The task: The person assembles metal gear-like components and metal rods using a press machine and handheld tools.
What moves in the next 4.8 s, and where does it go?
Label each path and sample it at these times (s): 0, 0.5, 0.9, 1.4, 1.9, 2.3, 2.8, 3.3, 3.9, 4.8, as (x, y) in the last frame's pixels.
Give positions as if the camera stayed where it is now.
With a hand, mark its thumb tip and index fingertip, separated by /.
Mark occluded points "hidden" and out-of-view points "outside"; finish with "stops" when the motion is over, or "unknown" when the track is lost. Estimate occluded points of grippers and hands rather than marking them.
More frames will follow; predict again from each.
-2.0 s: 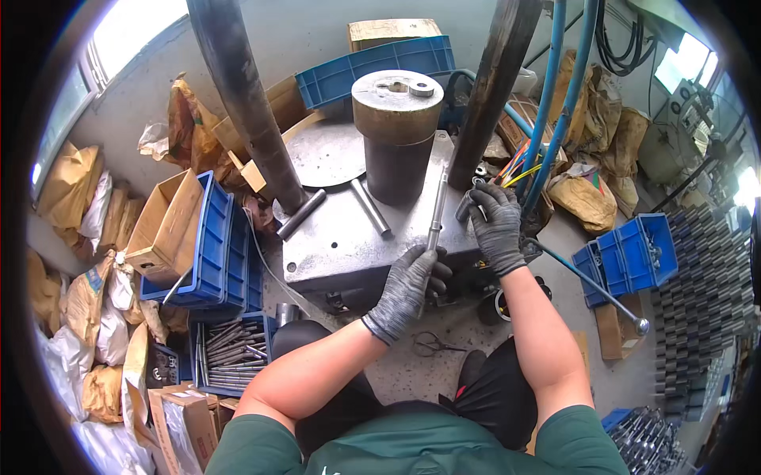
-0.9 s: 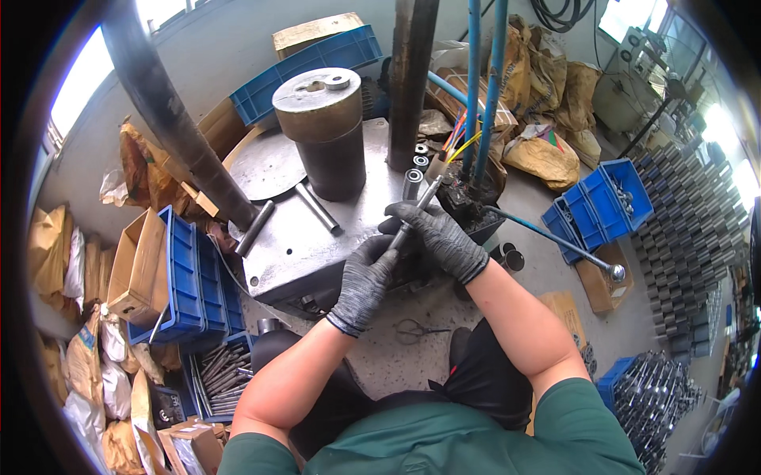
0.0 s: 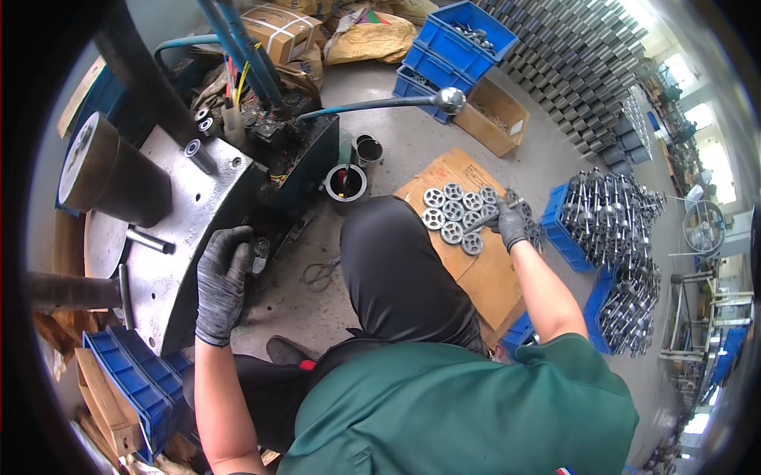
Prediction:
stepped steel shaft: (492, 217) (502, 233) (497, 236) (483, 230) (470, 237) (479, 235) (458, 215) (426, 196) (370, 165) (243, 249)
left hand: (247, 247)/(249, 233) (269, 261)/(270, 248) (268, 265)/(269, 250) (268, 270)/(268, 255) (265, 274)/(265, 261) (273, 273)/(273, 262) (274, 272)/(270, 260) (282, 274)/(275, 261) (297, 254)/(292, 235) (283, 251)/(290, 247)
right hand: (497, 196)/(492, 205) (505, 216)/(502, 226) (498, 222)/(495, 225) (475, 218)/(474, 224) (457, 245)/(466, 235) (469, 235)/(480, 231) (463, 230)/(468, 227) (463, 223)/(460, 213) (398, 182)/(395, 177) (300, 218)/(302, 210)

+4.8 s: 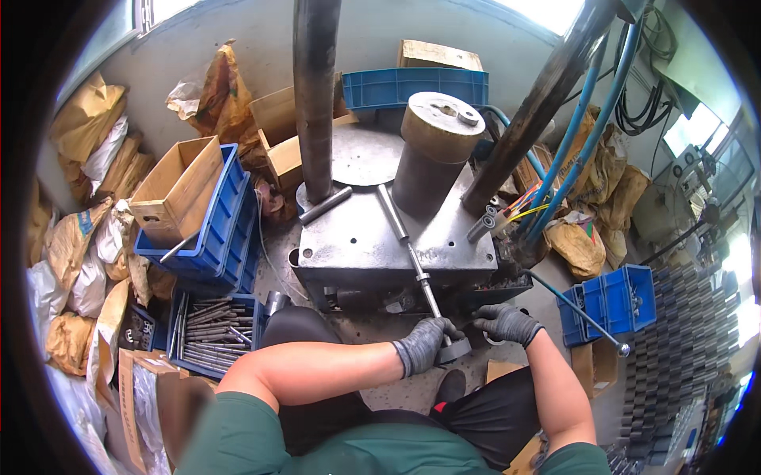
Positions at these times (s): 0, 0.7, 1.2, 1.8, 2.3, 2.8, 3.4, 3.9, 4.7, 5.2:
stepped steel shaft: (430, 299) (413, 268) (409, 239) (426, 55) (440, 65) (443, 67) (460, 66) stops
round metal gear: (452, 350) (436, 309) (427, 279) (431, 99) (438, 102) (441, 100) (457, 91) stops
long steel sleeve tube: (392, 214) (389, 211) (379, 155) outside outside (450, 7) (472, 9) (471, 7) (472, 11) (471, 15)
blue press lever with ball knob: (578, 310) (578, 310) (578, 310) (578, 310) (578, 310) (559, 293) (554, 319) stops
small steel ring: (423, 278) (403, 245) (400, 213) (427, 28) (444, 37) (449, 46) (466, 48) stops
left hand: (454, 332)/(456, 333) (432, 280)/(435, 291) (432, 253)/(429, 251) (441, 73)/(439, 77) (451, 87)/(444, 88) (450, 81)/(445, 82) (466, 71)/(464, 76) stops
right hand: (476, 325)/(477, 321) (471, 322)/(470, 315) (466, 320)/(464, 313) (454, 312)/(451, 305) (466, 331)/(462, 317) (566, 333)/(570, 314) (566, 372)/(563, 367) (563, 372)/(565, 370) (566, 369)/(569, 368) (567, 369)/(568, 364)

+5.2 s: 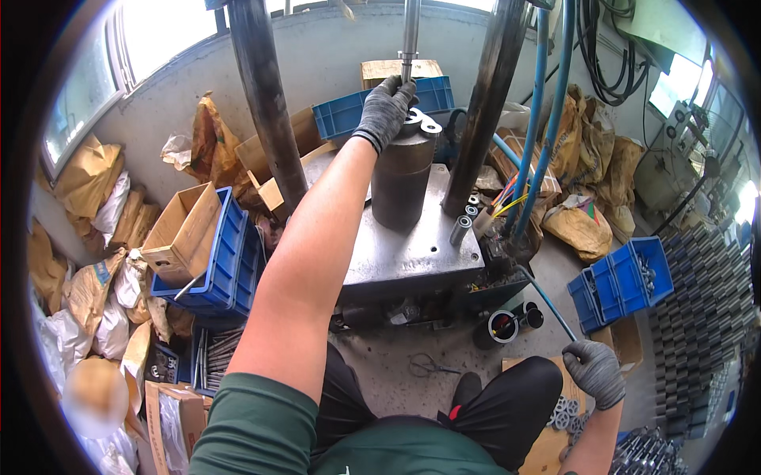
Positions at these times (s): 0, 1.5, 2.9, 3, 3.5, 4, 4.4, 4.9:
stepped steel shaft: (405, 74) (405, 74) (404, 89) stops
long steel sleeve tube: (411, 25) (409, 39) (407, 54) (409, 56) (408, 58) (408, 59) (407, 58) (407, 48)
blue press lever with ball knob: (553, 308) (558, 300) (557, 307) (559, 305) (558, 306) (558, 299) (582, 244) (581, 232)
right hand: (569, 357)/(570, 352) (580, 347)/(574, 336) (574, 357)/(570, 344) (576, 355)/(571, 343) (578, 352)/(571, 342) (587, 337)/(581, 324) (626, 187)/(624, 181) (612, 165)/(614, 165)

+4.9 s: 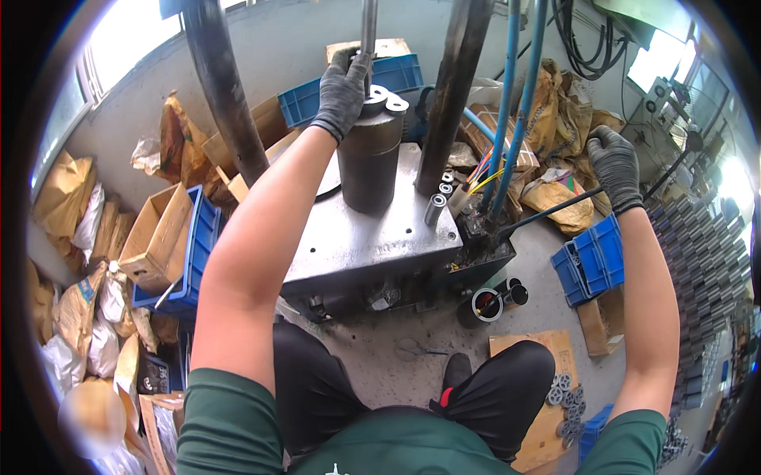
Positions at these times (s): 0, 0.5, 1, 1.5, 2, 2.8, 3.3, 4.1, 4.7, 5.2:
stepped steel shaft: (365, 71) (367, 70) (373, 71) (368, 72) (373, 69) (341, 75) (341, 68) (351, 64) (360, 59) (372, 59)
round metal gear: (364, 77) (372, 80) (377, 82) (376, 81) (379, 80) (359, 90) (363, 77) (369, 73) (372, 70) (381, 68)
long steel sleeve tube: (369, 26) (372, 13) (379, 15) (376, 14) (380, 15) (318, 27) (267, 31) (293, 3) outside outside
blue press lever with ball knob: (561, 205) (566, 218) (542, 265) (556, 272) (556, 272) (556, 272) (556, 272) (556, 271) (544, 210) (548, 210)
small steel ring: hidden hidden hidden (446, 199) (445, 200) (408, 139) (381, 99) (383, 107) stops
left hand: (364, 53)/(366, 52) (373, 46)/(377, 64) (375, 50)/(378, 70) (373, 47)/(382, 64) (376, 48)/(383, 65) (340, 53)/(347, 62) (303, 41)/(329, 50) (324, 20)/(342, 41) (335, 11)/(345, 35) (364, 1)/(366, 28)
right hand: (592, 137)/(593, 137) (603, 161)/(604, 162) (566, 304)/(562, 287) (444, 216)/(446, 201) (442, 202)/(441, 192) (380, 109)/(384, 99) (378, 107)/(387, 88) (584, 301)/(587, 292) (553, 141)/(573, 131) (576, 148)/(577, 140)

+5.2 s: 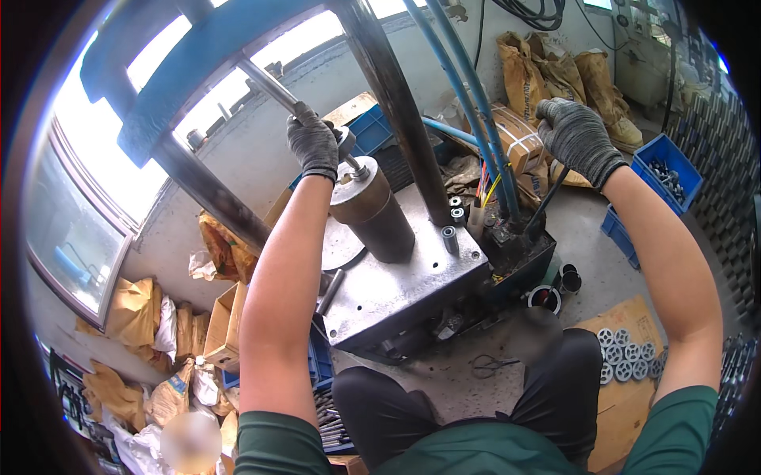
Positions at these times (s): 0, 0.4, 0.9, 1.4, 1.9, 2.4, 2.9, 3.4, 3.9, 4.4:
round metal gear: (342, 142) (349, 137) (351, 137) (349, 137) (349, 138) (351, 135) stops
long steel sleeve tube: (270, 85) (291, 65) (293, 66) (291, 70) (292, 70) (298, 68) (303, 74) (310, 79) (313, 86) (312, 78)
blue press lever with ball knob: (551, 194) (559, 207) (571, 238) (570, 235) (561, 258) (569, 271) (566, 266) (564, 247) (564, 211) (555, 253)
left hand: (295, 99)/(313, 116) (311, 89)/(327, 106) (314, 89)/(328, 106) (311, 88)/(329, 107) (310, 93)/(326, 109) (316, 90)/(331, 108) stops
right hand: (542, 121)/(542, 112) (560, 147)/(569, 145) (607, 227)/(596, 201) (609, 224)/(600, 213) (603, 296)/(594, 288) (602, 331)/(598, 325) (605, 312)/(595, 305) (600, 241)/(591, 230) (575, 135)/(571, 119) (598, 275)/(587, 262)

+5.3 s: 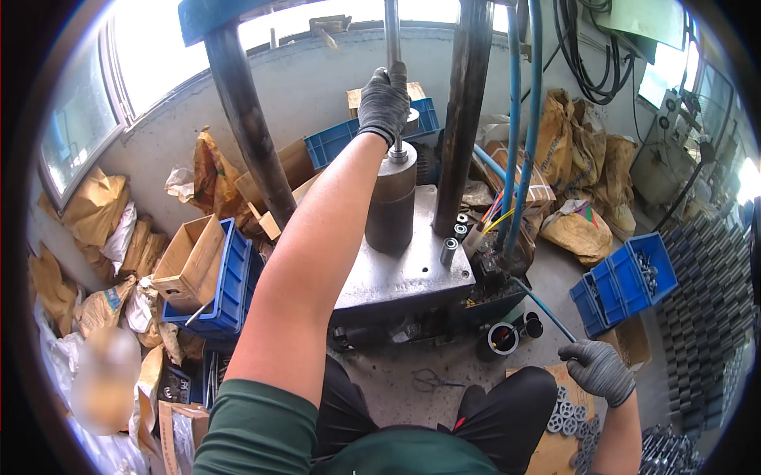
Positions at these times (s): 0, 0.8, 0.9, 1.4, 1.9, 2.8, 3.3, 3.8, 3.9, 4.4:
stepped steel shaft: (396, 114) (398, 115) (398, 116) (400, 115) (397, 116) (399, 303) (405, 326) (453, 350) (465, 346) (599, 457)
round metal gear: (407, 119) (408, 120) (409, 120) (410, 119) (407, 120) (410, 314) (410, 344) (453, 379) (462, 375) (574, 471)
long steel sleeve tube: (392, 33) (395, 42) (396, 44) (398, 48) (392, 50) (372, 258) (362, 250) stops
blue press lever with ball knob: (551, 315) (551, 317) (552, 318) (550, 307) (569, 248) (564, 304) (564, 304) (564, 304) (564, 304) hidden
small steel ring: hidden hidden hidden hidden hidden (387, 281) (415, 303) (450, 329) (463, 322) (608, 452)
small steel ring: (397, 156) (399, 155) (399, 155) (400, 155) (398, 154) (428, 342) (421, 377) hidden hidden hidden
left hand: (398, 61)/(398, 84) (400, 62)/(396, 82) (401, 62)/(398, 83) (402, 61)/(399, 82) (401, 67)/(400, 86) (382, 270)/(398, 283) (402, 293)/(414, 312) (442, 335)/(455, 336) (445, 344)/(450, 343) (440, 354)/(441, 352)
right hand: (569, 364)/(564, 356) (569, 372)/(563, 362) (568, 374)/(563, 364) (580, 346)/(573, 334) (594, 186)/(596, 183) (521, 361)/(514, 356) (452, 348)/(442, 350) (483, 355)/(456, 369) (503, 361)/(479, 370) (586, 471)/(581, 465)

